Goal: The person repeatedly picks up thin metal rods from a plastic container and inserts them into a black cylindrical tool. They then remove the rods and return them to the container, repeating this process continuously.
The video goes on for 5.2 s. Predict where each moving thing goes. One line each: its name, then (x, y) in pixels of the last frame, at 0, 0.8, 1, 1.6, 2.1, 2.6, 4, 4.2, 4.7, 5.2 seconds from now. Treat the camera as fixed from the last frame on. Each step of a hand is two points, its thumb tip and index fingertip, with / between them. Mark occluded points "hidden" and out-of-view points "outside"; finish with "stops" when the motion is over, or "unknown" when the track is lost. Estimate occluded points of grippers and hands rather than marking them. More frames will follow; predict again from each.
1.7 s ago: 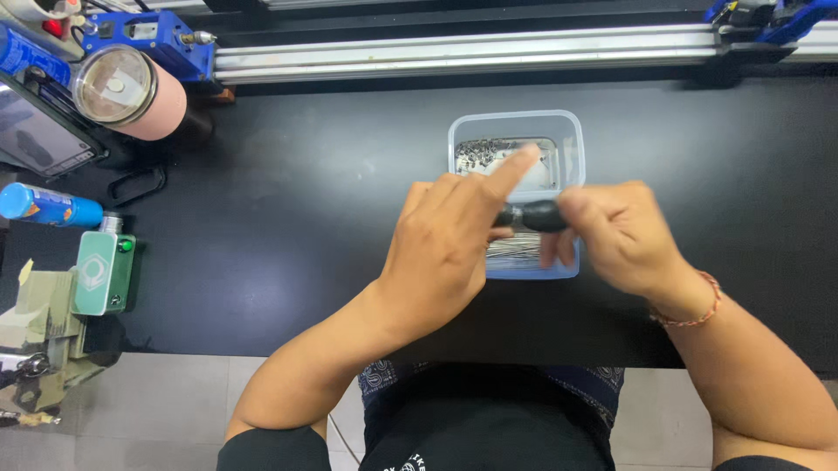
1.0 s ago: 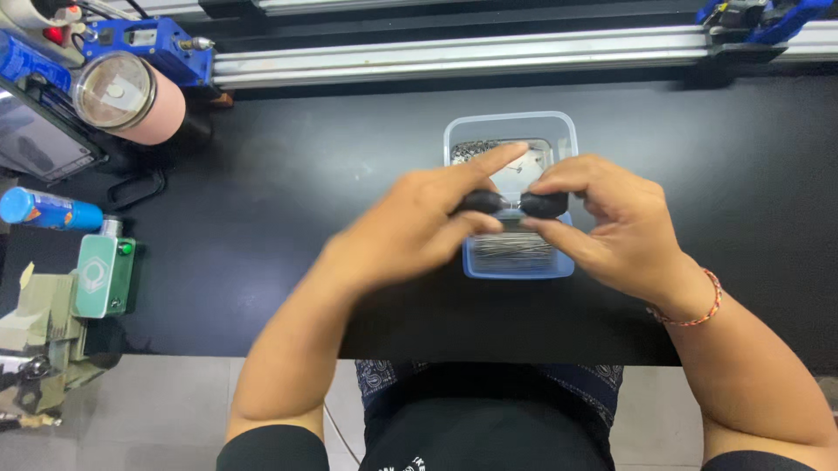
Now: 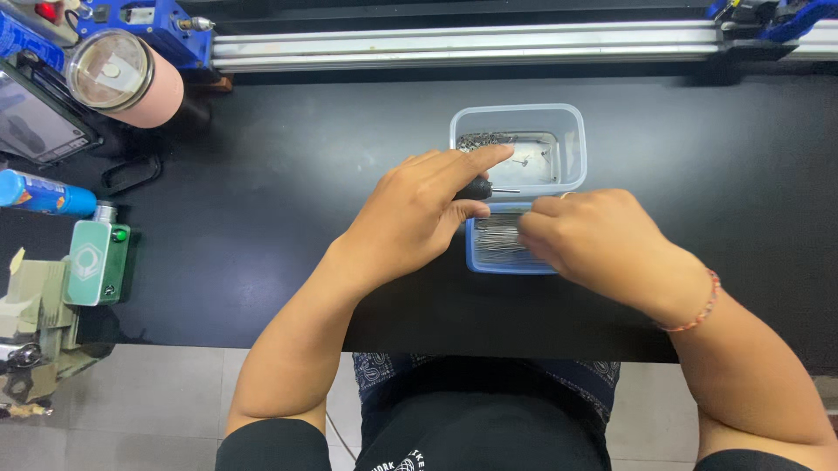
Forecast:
black tool handle with metal pin: (477, 188) (494, 232) (499, 231) (489, 203) (491, 209) (481, 208) (503, 212) (482, 205) (478, 195) (456, 169)
black cylindrical tool cap: hidden hidden hidden (547, 200) (527, 206) (545, 211) (547, 214) (545, 213) (554, 199) hidden
thin metal rod: hidden hidden hidden hidden hidden (516, 252) (519, 214) (516, 210) (510, 198) hidden
left hand: (478, 205)/(506, 154) (512, 254)/(534, 228) (514, 246)/(536, 221) (484, 212)/(495, 193) (491, 219)/(505, 192) (469, 205)/(530, 190) (502, 206)/(524, 157) (484, 207)/(534, 192) (493, 222)/(513, 125) (452, 181)/(476, 128)
right hand: (535, 233)/(553, 242) (544, 214)/(539, 221) (546, 200)/(542, 206) (556, 211)/(556, 184) (557, 206)/(528, 202) (554, 173)/(558, 271) (570, 191)/(595, 267) (574, 191)/(544, 228) (540, 217)/(549, 186) (546, 233)/(554, 252)

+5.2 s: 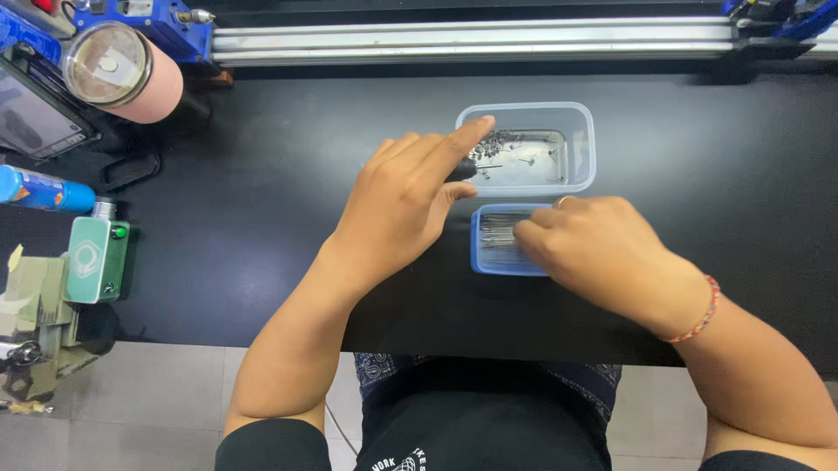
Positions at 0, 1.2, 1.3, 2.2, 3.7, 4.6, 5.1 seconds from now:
black tool handle with metal pin: (462, 169) (498, 210) (493, 200) (494, 208) (483, 202) (510, 201) (474, 166)
black cylindrical tool cap: hidden (611, 202) (582, 214) (539, 206) (544, 207) (562, 203) hidden
thin metal rod: hidden hidden hidden (516, 250) hidden (532, 202) hidden
left hand: (457, 181)/(484, 127) (507, 221)/(516, 197) (494, 211)/(504, 188) (490, 223)/(510, 189) (496, 208)/(530, 192) (516, 219)/(546, 142) (475, 183)/(497, 120)
right hand: (552, 234)/(560, 253) (564, 201)/(567, 161) (576, 229)/(564, 218) (556, 229)/(536, 210) (561, 207)/(554, 181) (545, 223)/(557, 188) (558, 244)/(553, 256)

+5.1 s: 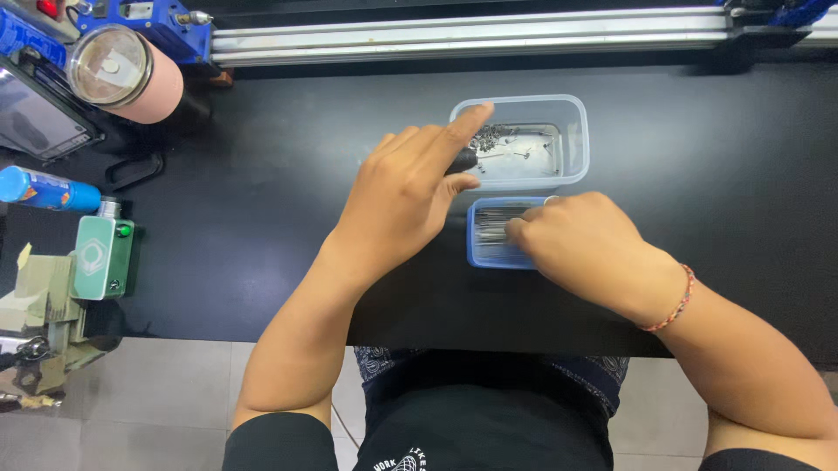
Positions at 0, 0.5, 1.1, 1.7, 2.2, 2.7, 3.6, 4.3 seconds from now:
black tool handle with metal pin: (463, 160) (481, 186) (489, 222) (482, 190) (479, 190) (488, 199) (471, 197) (505, 207)
black cylindrical tool cap: hidden hidden hidden (563, 204) (543, 185) (519, 195) (538, 202) (547, 208)
thin metal rod: hidden hidden hidden hidden hidden (501, 199) hidden (519, 213)
left hand: (466, 176)/(483, 113) (490, 202)/(510, 152) (515, 245)/(521, 219) (483, 198)/(493, 178) (482, 199)/(494, 171) (485, 207)/(498, 182) (466, 201)/(516, 182) (481, 202)/(530, 150)
right hand: (552, 237)/(546, 249) (534, 230)/(556, 236) (545, 203)/(525, 212) (570, 220)/(560, 211) (548, 205)/(554, 183) (541, 199)/(531, 205) (539, 239)/(547, 187) (571, 179)/(577, 265)

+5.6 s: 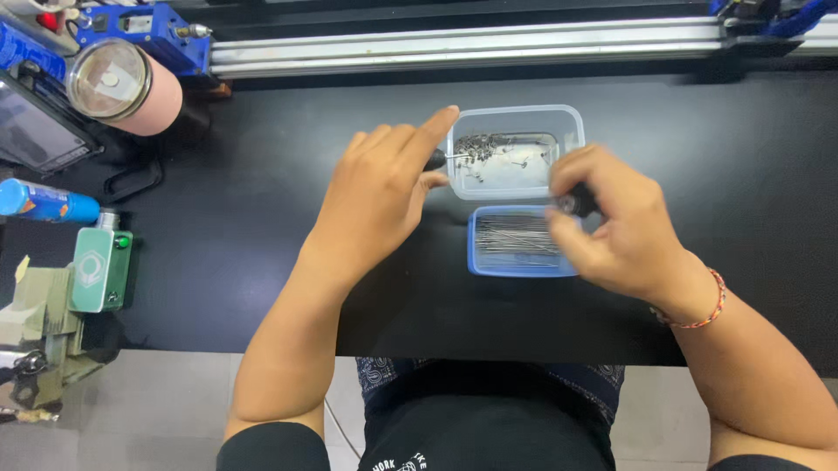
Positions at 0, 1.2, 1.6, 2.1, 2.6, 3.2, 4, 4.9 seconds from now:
black tool handle with metal pin: (435, 160) (484, 248) (491, 238) (485, 207) (487, 210) (476, 208) (496, 207) (475, 202)
black cylindrical tool cap: (576, 201) hidden hidden (552, 208) (526, 205) (540, 210) stops
thin metal rod: hidden (544, 209) (531, 209) (515, 209) (502, 210) (517, 249) (511, 209) (517, 205)
left hand: (437, 175)/(450, 114) (511, 282)/(515, 245) (511, 258)/(528, 237) (486, 214)/(494, 197) (492, 219)/(501, 192) (471, 206)/(523, 193) (485, 206)/(511, 147) (486, 208)/(516, 193)
right hand: (557, 210)/(559, 198) (531, 228)/(531, 239) (535, 227)/(524, 229) (552, 227)/(554, 175) (546, 215)/(533, 205) (555, 173)/(571, 268) (546, 212)/(539, 202) (537, 240)/(548, 183)

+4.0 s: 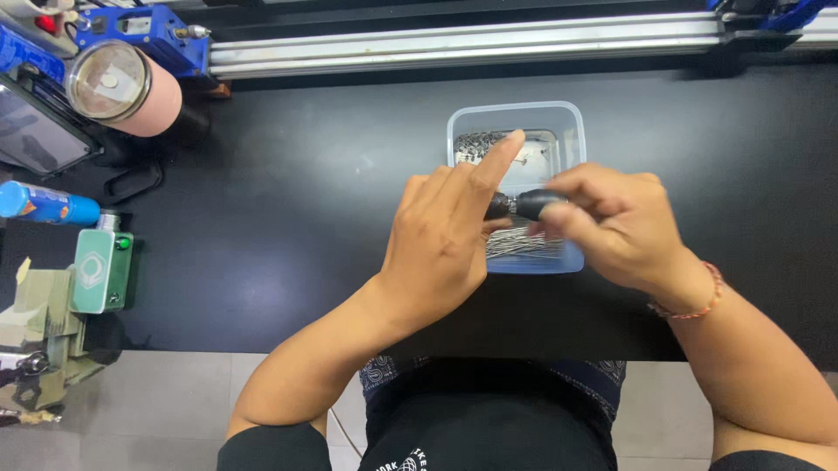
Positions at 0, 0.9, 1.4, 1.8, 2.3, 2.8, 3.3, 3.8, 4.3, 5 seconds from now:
black tool handle with metal pin: (496, 205) (475, 201) (491, 201) (454, 163) (475, 214) (492, 239) (504, 230) (488, 207) (488, 209) (474, 204)
black cylindrical tool cap: (538, 204) (538, 207) (550, 201) (564, 215) (581, 231) (570, 221) (559, 211) (548, 201) (526, 204) (531, 206)
left hand: (485, 204)/(511, 145) (487, 207)/(516, 191) (509, 224)/(516, 137) (433, 159)/(468, 131) (487, 231)/(501, 205) (516, 261)/(520, 238) (511, 239)/(527, 217) (486, 214)/(494, 194) (486, 216)/(496, 191) (469, 204)/(512, 186)
right hand: (547, 210)/(539, 200) (538, 238)/(548, 181) (545, 222)/(547, 191) (519, 223)/(529, 222) (549, 230)/(543, 218) (542, 212)/(534, 230) (539, 207)/(541, 185) (559, 215)/(551, 187) (548, 214)/(534, 201) (554, 200)/(541, 159)

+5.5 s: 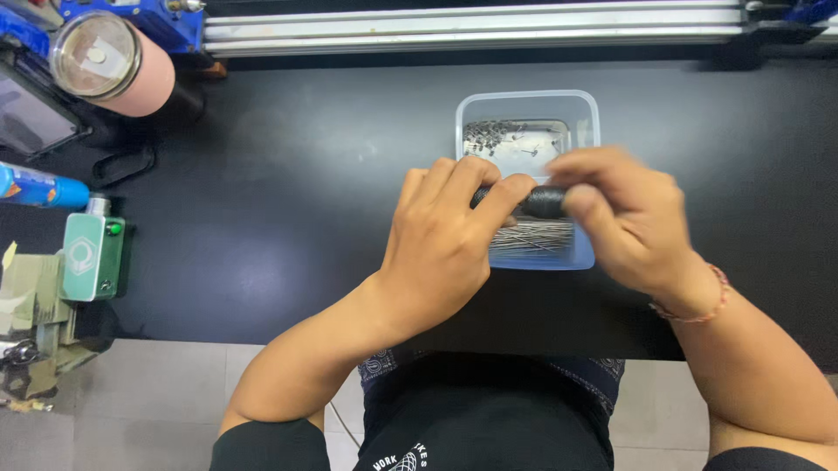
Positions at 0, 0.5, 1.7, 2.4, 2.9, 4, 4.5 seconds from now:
black tool handle with metal pin: (482, 198) (483, 198) (435, 142) (484, 233) (501, 236) (494, 206) (521, 211)
black cylindrical tool cap: (545, 201) (543, 204) (589, 205) hidden hidden (534, 201) (556, 204)
thin metal rod: hidden hidden hidden hidden hidden (507, 205) (529, 248)
left hand: (468, 203)/(525, 184) (472, 202)/(522, 187) (436, 153)/(450, 97) (503, 247)/(513, 231) (521, 254)/(542, 235) (486, 212)/(507, 187) (489, 201)/(543, 183)
right hand: (576, 192)/(555, 170) (564, 203)/(554, 171) (546, 201)/(550, 202) (558, 234)/(544, 238) (548, 219)/(546, 222) (554, 216)/(547, 186) (576, 166)/(574, 263)

